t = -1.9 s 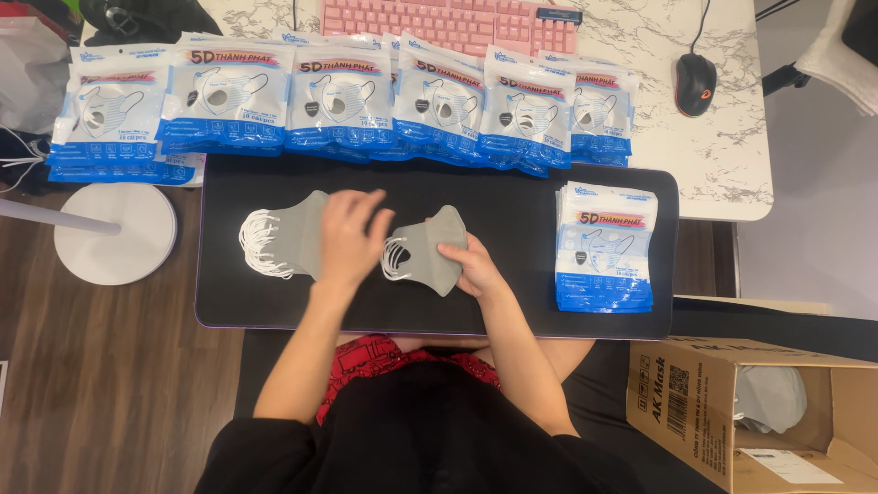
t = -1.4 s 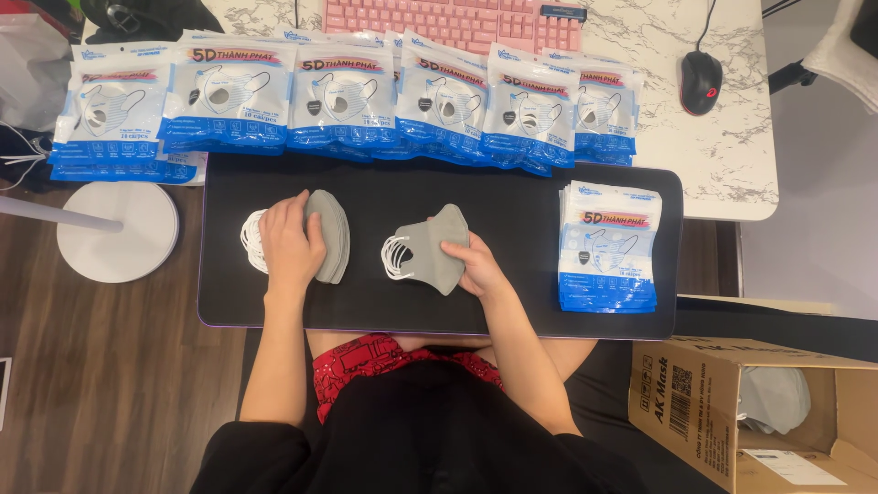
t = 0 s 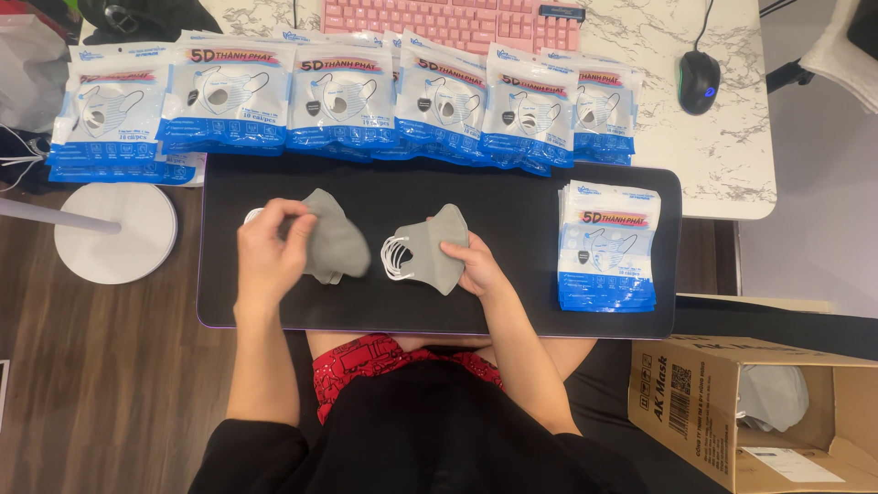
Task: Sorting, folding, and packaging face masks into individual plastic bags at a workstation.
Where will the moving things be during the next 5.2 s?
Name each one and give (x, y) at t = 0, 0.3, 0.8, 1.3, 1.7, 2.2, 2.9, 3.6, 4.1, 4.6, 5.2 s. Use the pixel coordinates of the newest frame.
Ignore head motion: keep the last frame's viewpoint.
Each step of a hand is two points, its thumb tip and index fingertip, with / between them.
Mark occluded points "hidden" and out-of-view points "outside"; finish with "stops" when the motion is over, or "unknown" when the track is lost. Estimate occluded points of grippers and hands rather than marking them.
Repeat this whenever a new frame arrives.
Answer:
stack of gray face masks: (432, 250) (453, 228) (443, 252) (442, 252) (435, 250) (430, 251) (433, 250) (433, 250) (441, 252) stops
gray face mask: (329, 240) (426, 264) (443, 250) (443, 250) (436, 250) (431, 251) (433, 250) (433, 250) hidden hidden hidden
gray face mask: hidden (308, 237) (308, 237) (308, 237) (308, 237) (308, 237) (320, 236) (361, 267) (438, 255) stops
left hand: (312, 214)/(307, 216) (418, 240)/(422, 216) (437, 227)/(440, 211) (439, 228)/(440, 213) (422, 225)/(418, 209) (307, 209)/(306, 196) (313, 212)/(307, 197) (349, 231)/(355, 221) (428, 229)/(435, 216) stops
right hand: (439, 242)/(433, 224) (441, 246)/(437, 231) (472, 215)/(439, 216) (440, 249)/(439, 228) (440, 248)/(438, 230) (438, 248)/(437, 230) (438, 248)/(438, 230) (438, 250)/(437, 230) (454, 231)/(439, 224) (449, 235)/(435, 227) (444, 243)/(437, 228)

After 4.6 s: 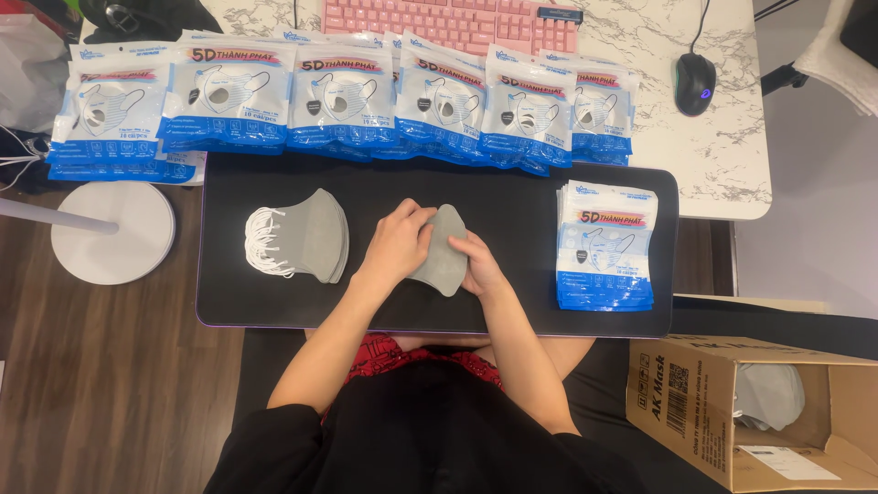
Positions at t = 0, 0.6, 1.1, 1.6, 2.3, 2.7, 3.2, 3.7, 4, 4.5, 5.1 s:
gray face mask: (305, 236) (305, 236) (307, 234) (309, 232) (310, 230) (393, 239) (443, 251) (445, 254) (445, 259) (429, 251) (430, 250)
left hand: (427, 225)/(434, 213) (429, 225)/(435, 212) (347, 204)/(346, 188) (304, 216)/(297, 196) (305, 209)/(293, 212) (389, 220)/(387, 211) (438, 225)/(435, 215) (444, 231)/(447, 202) (468, 237)/(461, 205) (310, 209)/(291, 180) (293, 204)/(291, 203)
right hand: (448, 235)/(434, 226) (443, 243)/(436, 227) (438, 246)/(437, 230) (439, 246)/(438, 229) (439, 245)/(437, 228) (438, 246)/(436, 227) (470, 216)/(439, 217) (440, 247)/(436, 230) (438, 251)/(434, 229) (438, 245)/(436, 228) (439, 244)/(437, 227)

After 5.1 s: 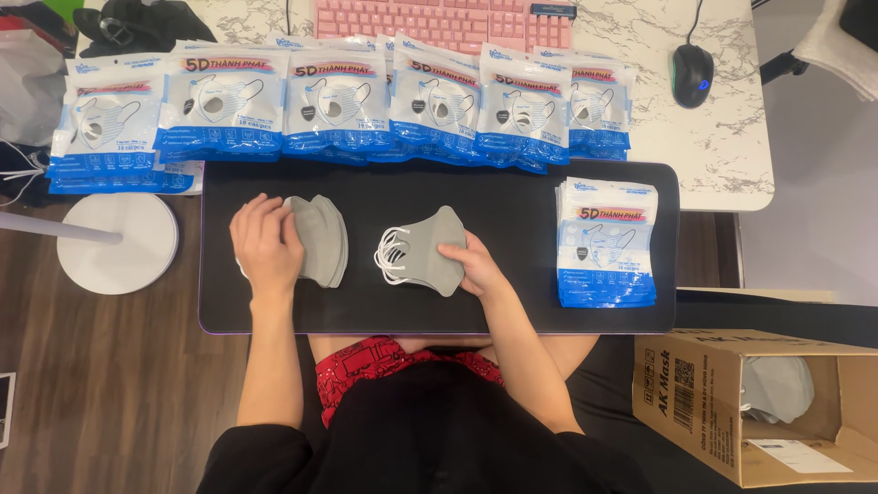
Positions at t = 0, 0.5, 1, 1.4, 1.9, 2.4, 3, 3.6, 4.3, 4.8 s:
stack of gray face masks: (429, 252) (442, 252) (442, 256) (442, 254) (445, 256) (427, 255) (431, 262) (468, 249) (476, 259) (474, 264)
gray face mask: (313, 240) (400, 259) (441, 255) (445, 254) (451, 257) (436, 256) hidden hidden hidden hidden
blue and white plastic mask bag: (606, 244) (606, 244) (606, 244) (606, 244) (606, 244) (606, 244) (524, 252) (411, 229) (393, 226) (407, 238)
left hand: (291, 211)/(288, 210) (383, 240)/(392, 225) (425, 232)/(430, 218) (430, 230)/(432, 216) (470, 230)/(459, 215) (579, 261)/(578, 237) (507, 230)/(512, 216) (483, 266)/(455, 233) (425, 246)/(432, 241) (450, 273)/(466, 236)
right hand: (438, 246)/(435, 229) (440, 247)/(435, 230) (465, 219)/(437, 220) (435, 250)/(434, 229) (434, 253)/(433, 232) (435, 251)/(438, 244) (437, 249)/(438, 238) (443, 245)/(443, 239) (484, 258)/(484, 239) (448, 268)/(470, 251)

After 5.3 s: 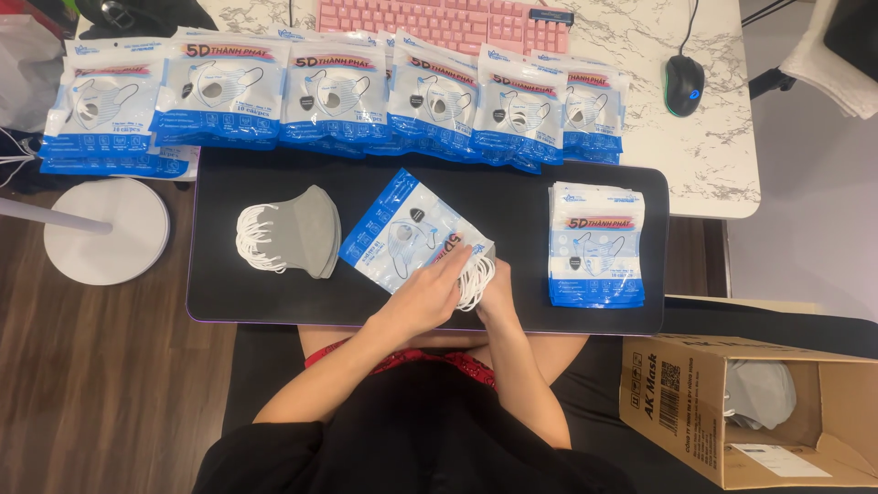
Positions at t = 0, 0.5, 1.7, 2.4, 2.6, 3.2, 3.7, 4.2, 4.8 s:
stack of gray face masks: (473, 274) (459, 262) hidden hidden hidden hidden hidden hidden hidden
blue and white plastic mask bag: (414, 239) (414, 239) (451, 248) (444, 273) (447, 271) (446, 274) (446, 281) (440, 285) (431, 277)
left hand: (450, 282)/(472, 247) (434, 273)/(453, 241) (396, 252)/(416, 253) (407, 255)/(409, 249) (413, 262)/(412, 255) (420, 260)/(418, 258) (431, 268)/(430, 264) (438, 268)/(437, 270) (427, 261)/(426, 268)
right hand: (450, 252)/(468, 247) (465, 262)/(462, 252) (471, 281)/(542, 217) (489, 261)/(494, 260) (497, 258)/(500, 262) (479, 267)/(483, 270) (466, 265)/(470, 271) (449, 269)/(453, 271) (433, 260)/(430, 266)

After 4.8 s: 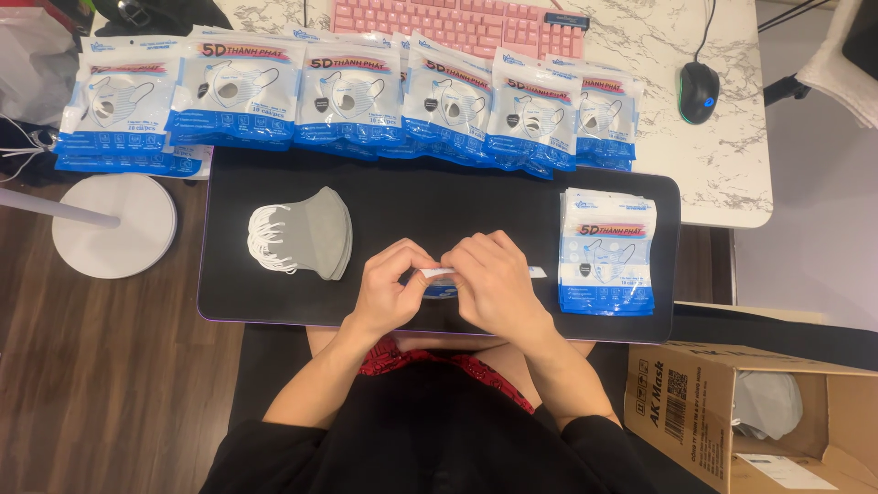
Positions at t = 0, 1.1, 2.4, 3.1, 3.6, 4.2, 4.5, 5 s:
blue and white plastic mask bag: (443, 281) (307, 204) (142, 101) (145, 93) stops
gray face mask: (307, 233) (307, 233) (307, 233) (307, 233) (315, 229) (452, 270) (453, 262) (448, 262)
left hand: (440, 265)/(439, 272) (293, 236)/(266, 204) (156, 53)/(149, 64) (329, 223)/(313, 186) (306, 206)/(299, 201) (455, 250)/(456, 234) (449, 244)/(445, 230) (325, 216)/(329, 206)
right hand: (446, 264)/(443, 270) (514, 91)/(522, 65) (516, 90)/(522, 60) (524, 81)/(526, 36) (451, 248)/(443, 228) (496, 235)/(449, 239) (459, 256)/(446, 237) (461, 257)/(432, 230)

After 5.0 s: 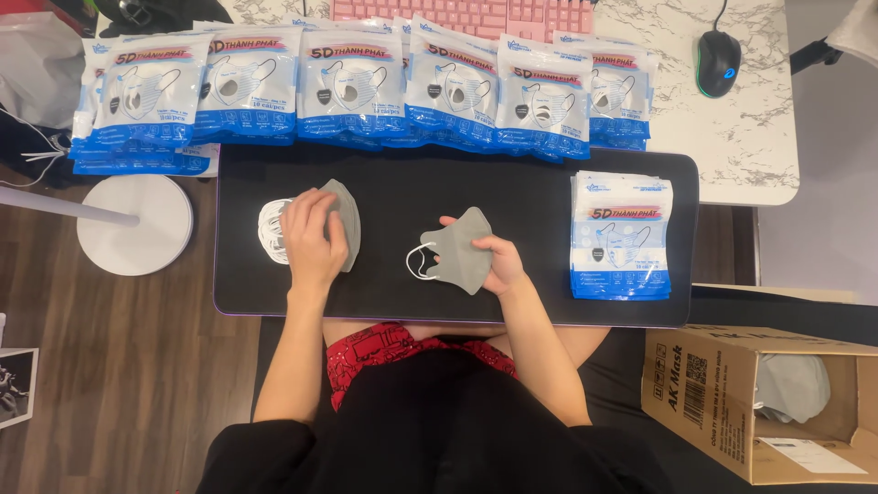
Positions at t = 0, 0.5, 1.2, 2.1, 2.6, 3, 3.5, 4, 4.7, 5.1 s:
gray face mask: (458, 252) (457, 250) (456, 250) (453, 249) (471, 228) (465, 251) (460, 253) stops
gray face mask: (336, 226) (336, 226) (338, 232) (328, 236) (452, 272) (465, 257) (462, 259) (458, 256) stops
left hand: (333, 209)/(336, 199) (332, 214)/(329, 191) (334, 216)/(321, 188) (304, 200)/(304, 203) (451, 238)/(446, 232) (458, 220)/(453, 220) (455, 220)/(451, 222) (388, 203)/(383, 191) (322, 204)/(325, 189) (322, 204)/(319, 183)
right hand: (472, 246)/(441, 220) (470, 235)/(443, 219) (473, 231)/(441, 215) (466, 232)/(445, 216) (482, 216)/(450, 212) (467, 238)/(451, 223) (461, 246)/(450, 227) stops

